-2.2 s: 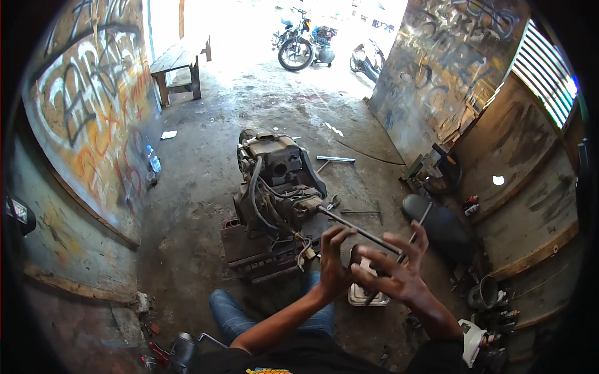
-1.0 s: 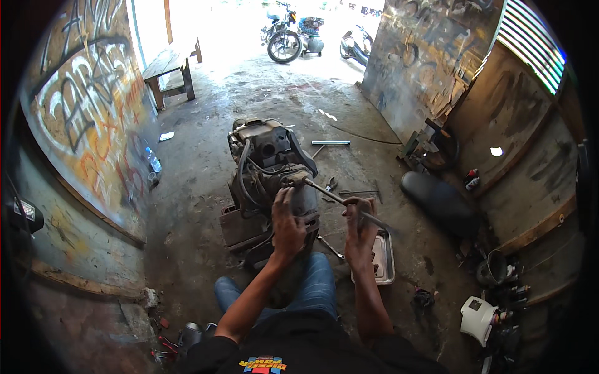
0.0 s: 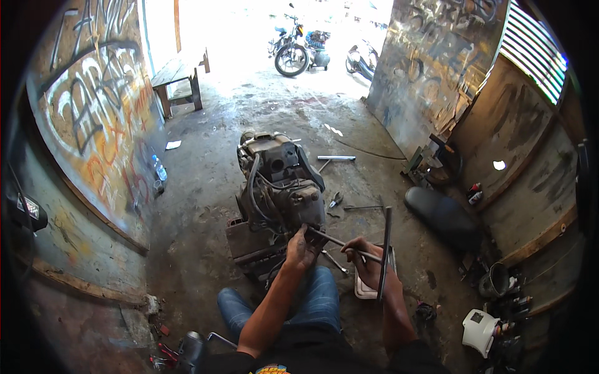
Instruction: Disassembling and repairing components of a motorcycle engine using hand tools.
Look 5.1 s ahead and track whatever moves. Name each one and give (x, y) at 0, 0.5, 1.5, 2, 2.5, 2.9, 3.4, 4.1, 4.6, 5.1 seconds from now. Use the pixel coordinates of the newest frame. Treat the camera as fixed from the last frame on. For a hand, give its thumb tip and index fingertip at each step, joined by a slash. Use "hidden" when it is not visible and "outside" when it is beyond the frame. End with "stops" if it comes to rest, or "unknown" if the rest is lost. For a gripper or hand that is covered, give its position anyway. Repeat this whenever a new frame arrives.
large T-handle socket wrench: (352, 248) (357, 247) (343, 260) (350, 259) (351, 255) (349, 258) (345, 262) (331, 249) (344, 253) (340, 255)
left hand: (305, 223)/(313, 226) (304, 227)/(313, 231) (348, 275)/(362, 275) (374, 285)/(380, 284) (384, 282)/(389, 280) (392, 284)/(389, 277) (382, 272)/(389, 269) (386, 270)/(394, 266) (329, 259)/(333, 254) (313, 240)/(320, 224)
right hand: (348, 252)/(348, 249) (357, 248)/(353, 253) (344, 270)/(331, 255) (356, 263)/(338, 247) (369, 214)/(360, 238) (376, 226)/(359, 245) (393, 198)/(371, 185) (336, 280)/(319, 255) (355, 270)/(340, 250) (348, 262)/(337, 257)

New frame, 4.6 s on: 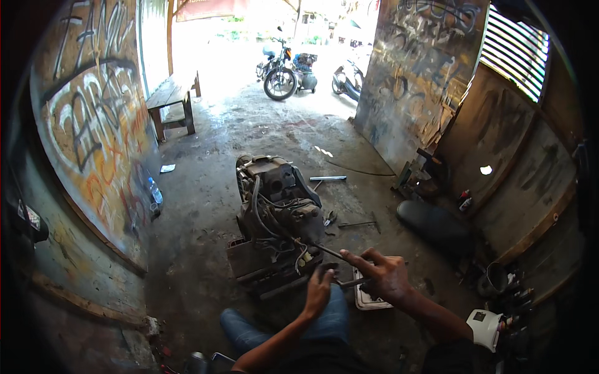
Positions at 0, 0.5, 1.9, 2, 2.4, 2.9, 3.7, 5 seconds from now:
left hand: (332, 269)/(335, 265) (317, 252)/(323, 236) (319, 252)/(315, 231) (318, 256)/(313, 230) (303, 252)/(290, 229) (310, 248)/(308, 225) (309, 245)/(308, 236) (308, 245)/(309, 235)
right hand: (359, 275)/(344, 257) (353, 267)/(344, 262) (390, 272)/(364, 270) (383, 264)/(358, 264) (397, 270)/(370, 279) (387, 289)/(385, 253) (386, 269)/(379, 260) (398, 259)/(381, 269)

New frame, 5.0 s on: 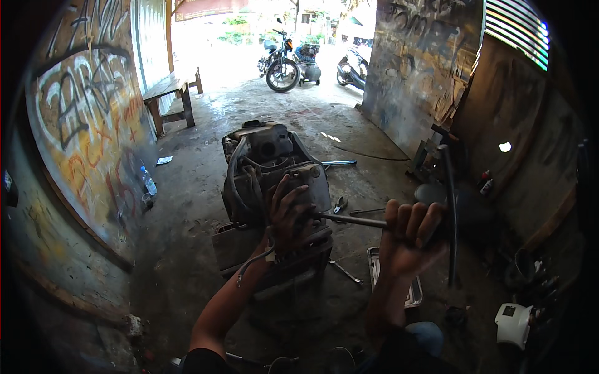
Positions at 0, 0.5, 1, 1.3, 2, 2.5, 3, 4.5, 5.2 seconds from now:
large T-handle socket wrench: (386, 224) (389, 194) (377, 162) (373, 167) (382, 173) (384, 181) (393, 172) (384, 176) (384, 176)
right hand: (451, 217)/(425, 239) (464, 214)/(430, 219) (450, 144)/(424, 169) (452, 143)/(425, 139) (440, 198)/(418, 156) (470, 205)/(431, 179) (467, 173)/(442, 182) (456, 160)/(428, 149) (452, 161)/(423, 172)

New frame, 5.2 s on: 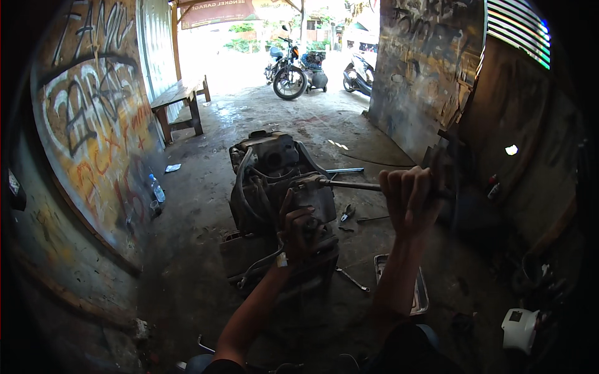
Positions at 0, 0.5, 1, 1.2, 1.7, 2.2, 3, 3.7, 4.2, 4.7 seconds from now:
large T-handle socket wrench: (386, 188) (386, 185) (406, 179) (432, 246) hidden hidden hidden hidden hidden hidden
left hand: (320, 226)/(310, 217) (318, 228)/(310, 216) (321, 225)/(311, 218) (320, 225)/(309, 216) (320, 225)/(308, 218) (320, 226)/(310, 216) (329, 220)/(318, 202) (324, 226)/(316, 193) (323, 227)/(318, 196) (323, 229)/(314, 199)
right hand: (453, 172)/(423, 184) (446, 155)/(415, 180) (477, 151)/(456, 168) (489, 219)/(471, 230) (423, 317)/(414, 322) (411, 322)/(405, 324) (303, 256)/(313, 253) (296, 258)/(312, 263) (301, 261)/(315, 257) (339, 238)/(358, 239)

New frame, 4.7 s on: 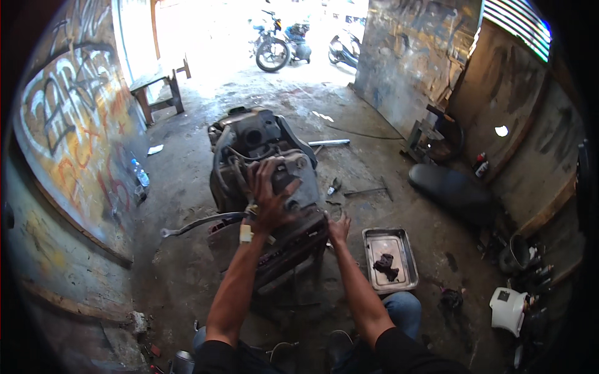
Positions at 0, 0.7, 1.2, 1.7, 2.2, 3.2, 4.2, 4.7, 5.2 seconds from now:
motorcycle engine: (261, 159) (261, 159) (258, 165) (257, 164) (258, 164) (255, 167) (259, 164) (258, 164) (253, 168)
left hand: (311, 208)/(300, 178) (308, 210)/(300, 181) (291, 218)/(287, 199) (294, 211)/(281, 195) (299, 215)/(283, 191) (197, 145)/(188, 147) (233, 154)/(215, 156) (227, 162)/(213, 159) (225, 172)/(210, 165)
right hand: (326, 214)/(345, 214) (313, 225)/(325, 228) (311, 199)/(324, 193) (287, 174)/(281, 169) (287, 176)/(285, 172) (286, 174)/(280, 172) (289, 163)/(284, 161) (285, 171)/(282, 169) (286, 169)/(279, 167)

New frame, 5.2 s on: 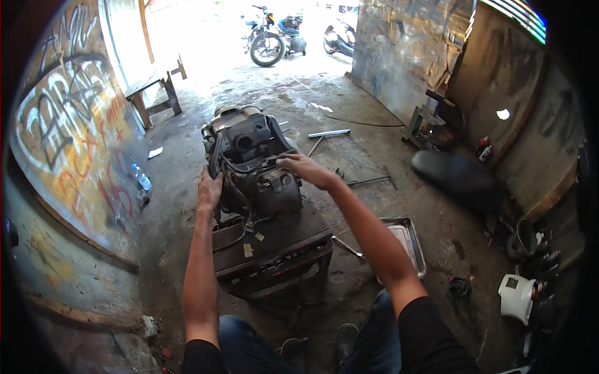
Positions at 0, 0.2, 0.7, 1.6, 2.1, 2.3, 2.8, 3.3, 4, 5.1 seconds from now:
motorcycle engine: (251, 165) (253, 166) (249, 171) (246, 174) (241, 178) (241, 175) (244, 174) (246, 172) (254, 159) (252, 164)
small thin dark T-handle wrench: (371, 180) (371, 180) (371, 180) (322, 150) hidden hidden hidden hidden (303, 146) (304, 175)
left hand: (222, 171)/(208, 164) (222, 172)/(206, 165) (213, 181)/(196, 176) (213, 180)/(194, 180) (213, 179)/(197, 179) (215, 178)/(196, 178) (216, 175)/(199, 175) (218, 172)/(207, 171) (216, 170)/(203, 163) (280, 210)/(280, 203)
right hand: (283, 164)/(277, 161) (317, 154)/(312, 155) (361, 200)/(361, 192) (324, 162)/(318, 152) (284, 151)/(283, 144) (283, 154)/(283, 143) (282, 154)/(284, 142) (288, 149)/(284, 143) (302, 156)/(300, 147) (300, 180)/(308, 172)

